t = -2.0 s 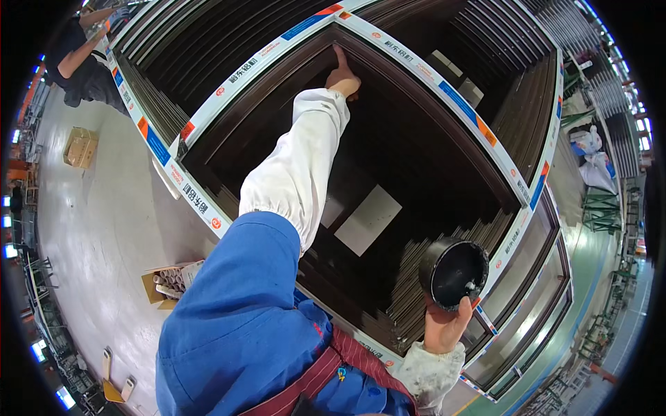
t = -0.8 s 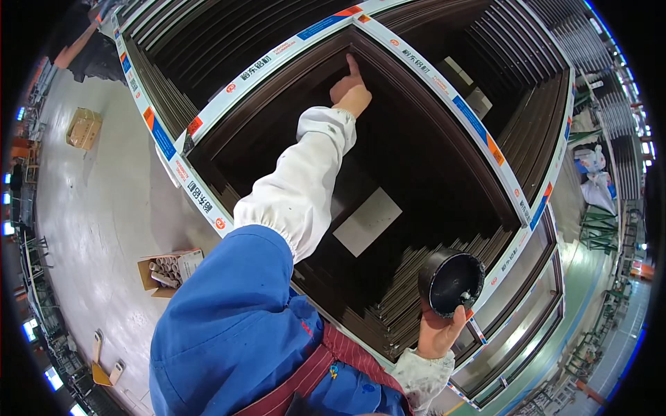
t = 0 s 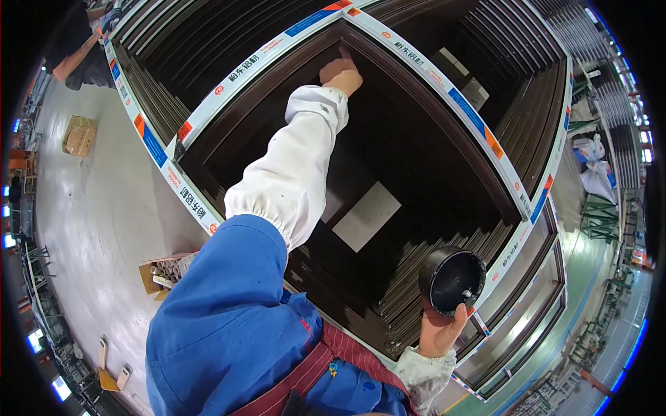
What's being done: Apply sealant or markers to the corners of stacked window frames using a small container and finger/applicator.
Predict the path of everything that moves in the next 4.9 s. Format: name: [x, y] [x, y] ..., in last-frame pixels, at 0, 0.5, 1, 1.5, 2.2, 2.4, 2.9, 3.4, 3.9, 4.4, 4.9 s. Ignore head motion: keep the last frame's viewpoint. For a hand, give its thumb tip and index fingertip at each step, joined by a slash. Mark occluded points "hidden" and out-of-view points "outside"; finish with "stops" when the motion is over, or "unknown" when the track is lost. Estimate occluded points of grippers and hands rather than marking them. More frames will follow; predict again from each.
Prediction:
small metal cup of black sealant: hidden [453, 281] [453, 280] [451, 274] [453, 324] [464, 337] [461, 384] [445, 401] [450, 394] stops
left hand: [349, 72]/[339, 45] [355, 79]/[345, 50] [351, 74]/[338, 45] [411, 168]/[424, 140] [424, 384]/[423, 356] [419, 352]/[456, 350] [471, 225]/[509, 213] [480, 222]/[513, 215] [477, 215]/[504, 210] [479, 226]/[505, 213] [489, 207]/[504, 208]

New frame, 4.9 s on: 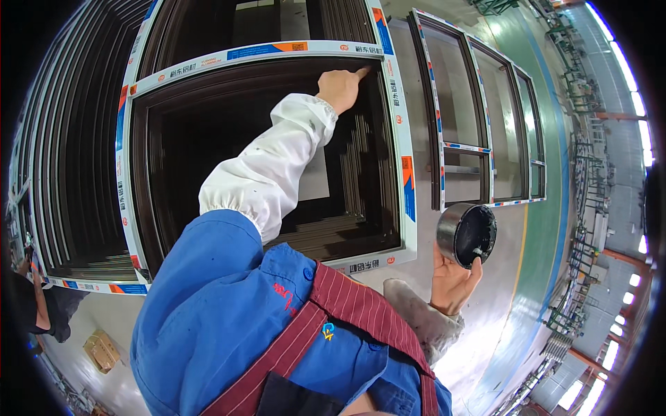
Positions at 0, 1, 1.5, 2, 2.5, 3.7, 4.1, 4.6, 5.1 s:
small metal cup of black sealant: [467, 235] [468, 236] [462, 238] [428, 251] [418, 256] [455, 251] [452, 247] stops
left hand: [351, 80]/[365, 67] [354, 97]/[362, 71] [360, 139]/[376, 110] [404, 289]/[424, 259] [349, 213]/[380, 200] [354, 100]/[368, 78] [349, 106]/[364, 83] [346, 107]/[360, 82] [362, 99]/[363, 99]
right hand: [481, 260]/[472, 235] [481, 261]/[473, 236] [476, 266]/[466, 239] [436, 279]/[427, 249] [434, 284]/[423, 251] [469, 280]/[459, 249] [466, 275]/[457, 243] stops

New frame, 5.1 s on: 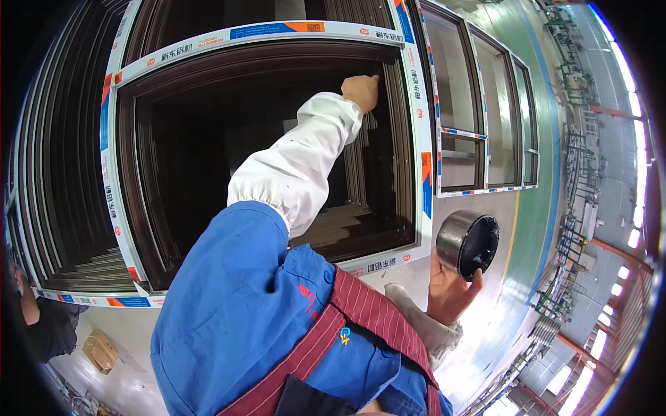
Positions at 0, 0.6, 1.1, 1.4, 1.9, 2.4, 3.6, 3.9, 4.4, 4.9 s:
small metal cup of black sealant: [468, 244] [459, 266] [453, 268] [443, 279] [399, 317] [399, 321] [409, 337] stops
left hand: [373, 85]/[373, 85] [376, 84]/[375, 86] [353, 77]/[367, 62] [347, 128]/[366, 104] [378, 354]/[375, 332] [340, 304]/[376, 294] [378, 216]/[411, 239] [378, 213]/[413, 231] [366, 214]/[402, 228] [375, 220]/[406, 228]
right hand: [481, 272]/[472, 240] [470, 295]/[461, 263] [465, 297]/[458, 264] [456, 307]/[451, 275] [407, 337]/[391, 323] [408, 347]/[406, 315] [411, 365]/[414, 338] unknown

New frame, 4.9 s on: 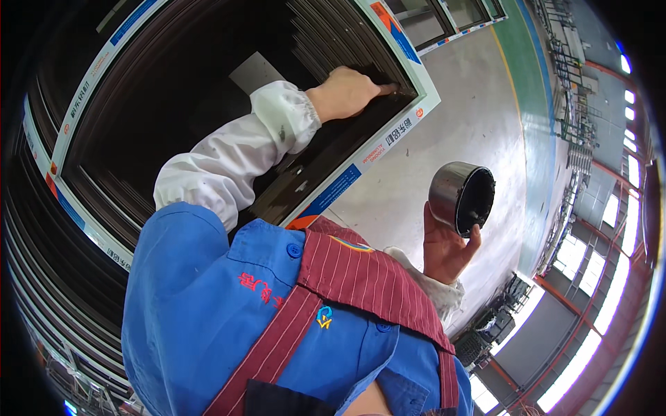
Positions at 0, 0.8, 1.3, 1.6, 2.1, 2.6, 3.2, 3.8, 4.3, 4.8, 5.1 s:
small metal cup of black sealant: [462, 199] [464, 203] [463, 208] [461, 209] [460, 210] [459, 210] [468, 208] [476, 174] [471, 122] [477, 76] [446, 29]
left hand: [362, 96]/[398, 87] [363, 97]/[393, 97] [365, 72]/[391, 81] [363, 87]/[392, 80] [352, 112]/[387, 107] [367, 89]/[397, 91] [373, 103]/[401, 90] [348, 131]/[368, 125] [504, 154]/[474, 140] [511, 117]/[482, 115] [493, 68]/[458, 75]
right hand: [479, 228]/[469, 196] [479, 234]/[470, 200] [478, 238]/[469, 204] [476, 239]/[467, 206] [475, 240]/[466, 207] [474, 241]/[464, 207] [483, 239]/[472, 206] [496, 202]/[481, 170] [501, 132]/[479, 114] [500, 80]/[473, 72] [475, 30]/[441, 24]

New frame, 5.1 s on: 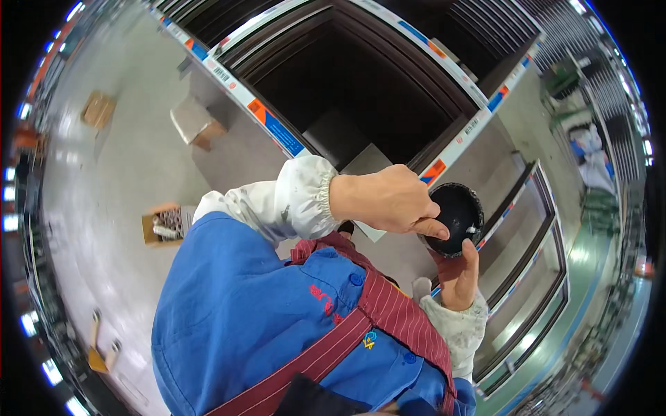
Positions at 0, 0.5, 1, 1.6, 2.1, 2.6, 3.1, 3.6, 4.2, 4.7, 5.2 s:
small metal cup of black sealant: [453, 218] [432, 108] [429, 87] [411, 116] [425, 60] [453, 36] stops
left hand: [441, 237]/[414, 216] [419, 94]/[412, 109] [413, 99]/[405, 106] [414, 128]/[400, 105] [368, 77]/[359, 75] [270, 83]/[234, 94] [256, 75]/[221, 88] [259, 90]/[223, 93] [258, 84]/[226, 90] stops
right hand: [468, 240]/[456, 220] [459, 112]/[434, 108] [452, 84]/[433, 88] [436, 113]/[411, 117] [447, 58]/[428, 59] [472, 39]/[455, 37] [478, 41]/[463, 40] [476, 41]/[460, 41] stops

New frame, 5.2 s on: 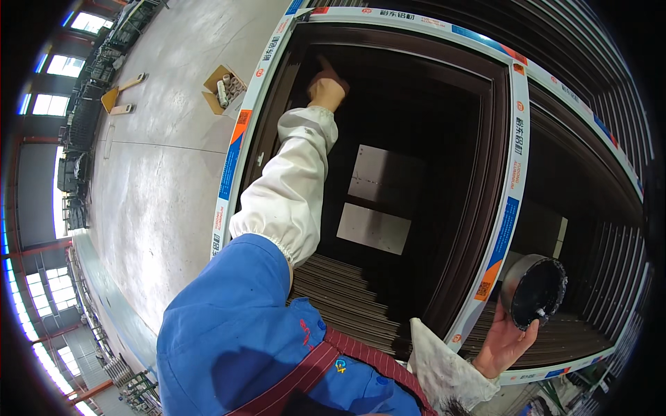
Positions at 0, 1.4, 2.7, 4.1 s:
small metal cup of black sealant: [534, 291] [529, 305] [138, 123] outside
left hand: [342, 82]/[317, 56] [261, 80]/[252, 52] [111, 149]/[125, 131] outside
right hand: [538, 325]/[534, 295] [532, 343]/[532, 307] [135, 131]/[145, 125] outside

